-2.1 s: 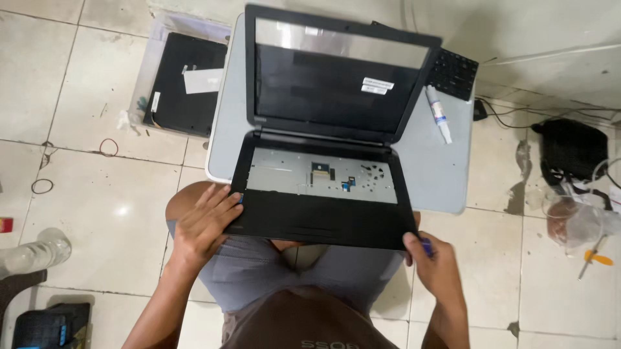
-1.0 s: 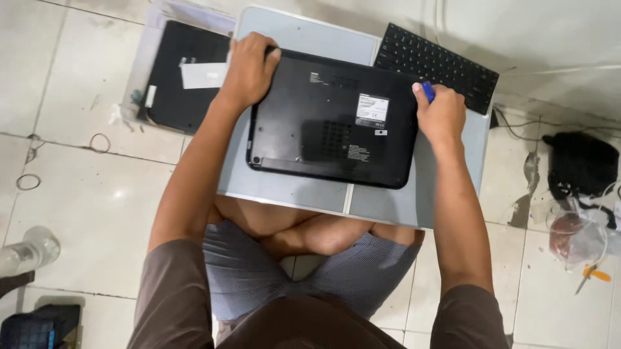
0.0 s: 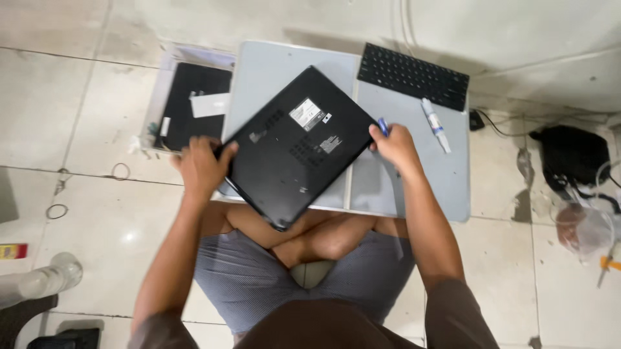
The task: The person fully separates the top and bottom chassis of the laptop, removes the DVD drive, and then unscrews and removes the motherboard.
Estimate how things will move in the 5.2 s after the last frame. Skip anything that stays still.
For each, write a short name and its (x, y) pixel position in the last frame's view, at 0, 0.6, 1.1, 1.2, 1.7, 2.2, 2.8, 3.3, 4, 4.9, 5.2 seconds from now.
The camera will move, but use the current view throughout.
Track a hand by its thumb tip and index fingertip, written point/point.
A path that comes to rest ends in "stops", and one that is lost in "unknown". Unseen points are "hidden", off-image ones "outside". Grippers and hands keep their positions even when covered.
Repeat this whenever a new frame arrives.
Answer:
black laptop: (299, 147) (313, 173) (316, 177) (317, 178) (326, 187) (325, 185) (316, 173) (312, 166) (309, 166) (327, 180) (329, 184)
blue-handled screwdriver: (385, 130) (352, 85) (343, 88) (344, 95) (336, 108) (334, 121) (344, 108) (324, 108) (329, 113) (444, 201) (446, 206)
left hand: (237, 153)/(217, 152) (307, 245)/(287, 238) (315, 140)/(292, 109) (318, 142)/(294, 113) (320, 169)/(286, 139) (317, 168)/(284, 138) (314, 171)/(284, 137) (305, 165)/(281, 136) (280, 177)/(250, 144) (283, 180)/(264, 156) (282, 178)/(263, 152)
right hand: (371, 134)/(377, 148) (324, 101)/(336, 98) (323, 109)/(332, 107) (322, 112)/(330, 109) (318, 125)/(324, 120) (322, 131)/(321, 120) (326, 117)/(330, 121) (306, 117)/(312, 117) (313, 119)/(322, 121) (418, 199)/(421, 197) (419, 210)/(420, 204)

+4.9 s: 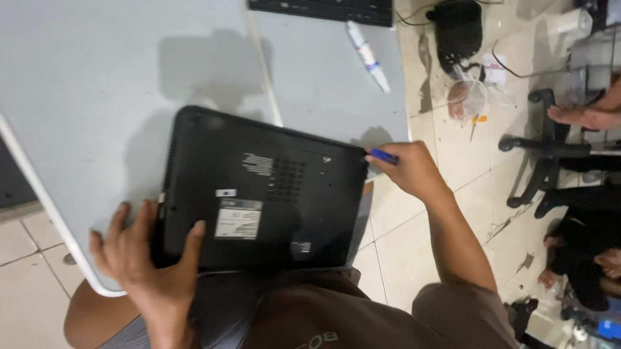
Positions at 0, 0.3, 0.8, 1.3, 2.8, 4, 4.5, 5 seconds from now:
blue-handled screwdriver: (396, 161) (393, 159) (376, 168) (385, 161) (381, 165) (378, 164) (381, 166) (374, 152)
left hand: (200, 227)/(148, 211) (198, 229)/(144, 210) (202, 227)/(150, 210) (200, 228)/(155, 212) (199, 229)/(163, 212) stops

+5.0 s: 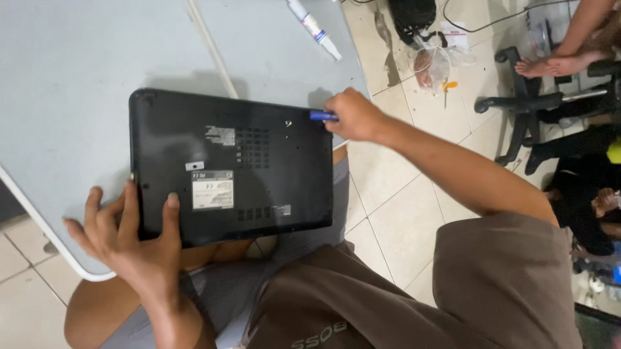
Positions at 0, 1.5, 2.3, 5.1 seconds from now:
blue-handled screwdriver: (338, 117) (346, 113) (341, 128) (352, 138)
right hand: (331, 128)/(334, 130) (326, 132)/(343, 126) (327, 141)/(337, 134) (325, 154)/(324, 120)

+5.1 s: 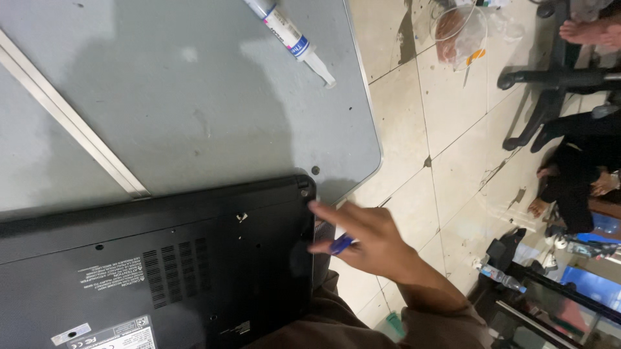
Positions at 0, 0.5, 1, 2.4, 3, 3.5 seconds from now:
black laptop: hidden (143, 273) (145, 293) (200, 285) (174, 281) (177, 279)
blue-handled screwdriver: (351, 238) (353, 188) (344, 217) hidden (455, 264) (434, 226)
right hand: (310, 253)/(311, 209) (323, 181)/(316, 167) (322, 201)/(313, 201) (328, 190)/(331, 171) (482, 266)/(505, 264) (448, 221)/(468, 228)

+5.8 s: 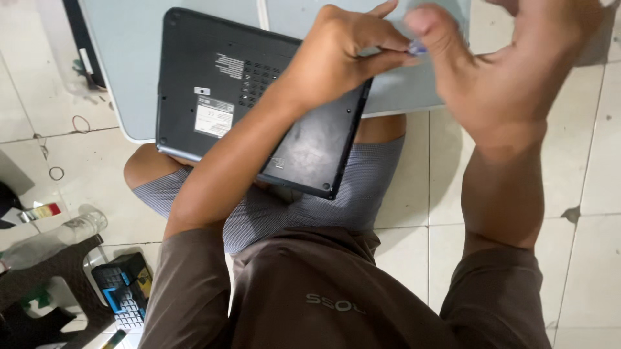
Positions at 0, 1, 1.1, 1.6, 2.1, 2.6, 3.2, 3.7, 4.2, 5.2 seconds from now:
black laptop: (260, 105) (260, 105) (260, 105) (260, 105) (258, 108) (253, 114) (263, 105) (257, 101) (254, 99) (235, 103)
blue-handled screwdriver: (413, 48) (424, 33) (418, 32) (432, 28) (508, 10) (416, 22) (396, 17) (375, 28) stops
silver DVD drive: hidden hidden hidden hidden hidden hidden hidden hidden (352, 164) (430, 26)
left hand: (415, 68)/(413, 59) (437, 63)/(391, 57) (423, 64)/(429, 37) (400, 88)/(411, 22) (371, 77)/(366, 70) (351, 34)/(359, 26) (257, 188)/(251, 191) (306, 187)/(309, 204) (310, 182)/(312, 201) (268, 166)/(277, 165)
right hand: (416, 21)/outside (401, 26)/(442, 5) (430, 16)/outside (467, 16)/outside outside (491, 18)/(493, 1) (433, 61)/(462, 39) (348, 164)/(359, 153) (348, 164)/(357, 159) (472, 42)/(492, 27)

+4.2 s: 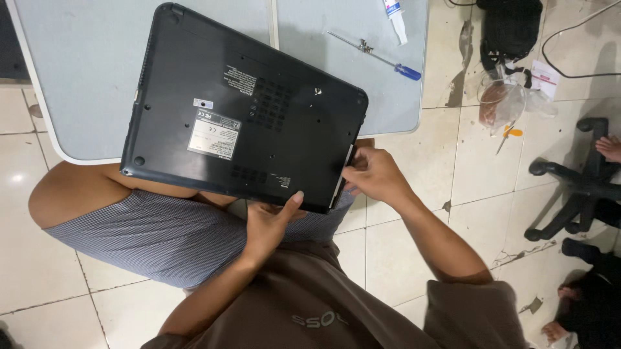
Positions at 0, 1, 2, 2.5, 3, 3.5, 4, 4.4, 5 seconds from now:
black laptop: (244, 111) (224, 114) (193, 128) (178, 136) (171, 144) (182, 135) (191, 133) (162, 130) (145, 118)
silver DVD drive: (342, 177) (399, 68) (318, 8) stops
left hand: (310, 197)/(308, 215) (267, 183)/(262, 182) (199, 208)/(109, 198) (200, 209)/(113, 196) (200, 202)/(92, 203) (126, 204)/(113, 177) (139, 170)/(96, 170) (122, 174)/(101, 163) (127, 168)/(116, 158)
right hand: (343, 178)/(345, 173) (433, 85)/(438, 77) (252, 209)/(200, 182) (257, 215)/(198, 171) (249, 206)/(198, 190) (241, 210)/(210, 199) (124, 40)/outside (86, 25)/(118, 22) (79, 19)/(95, 27)

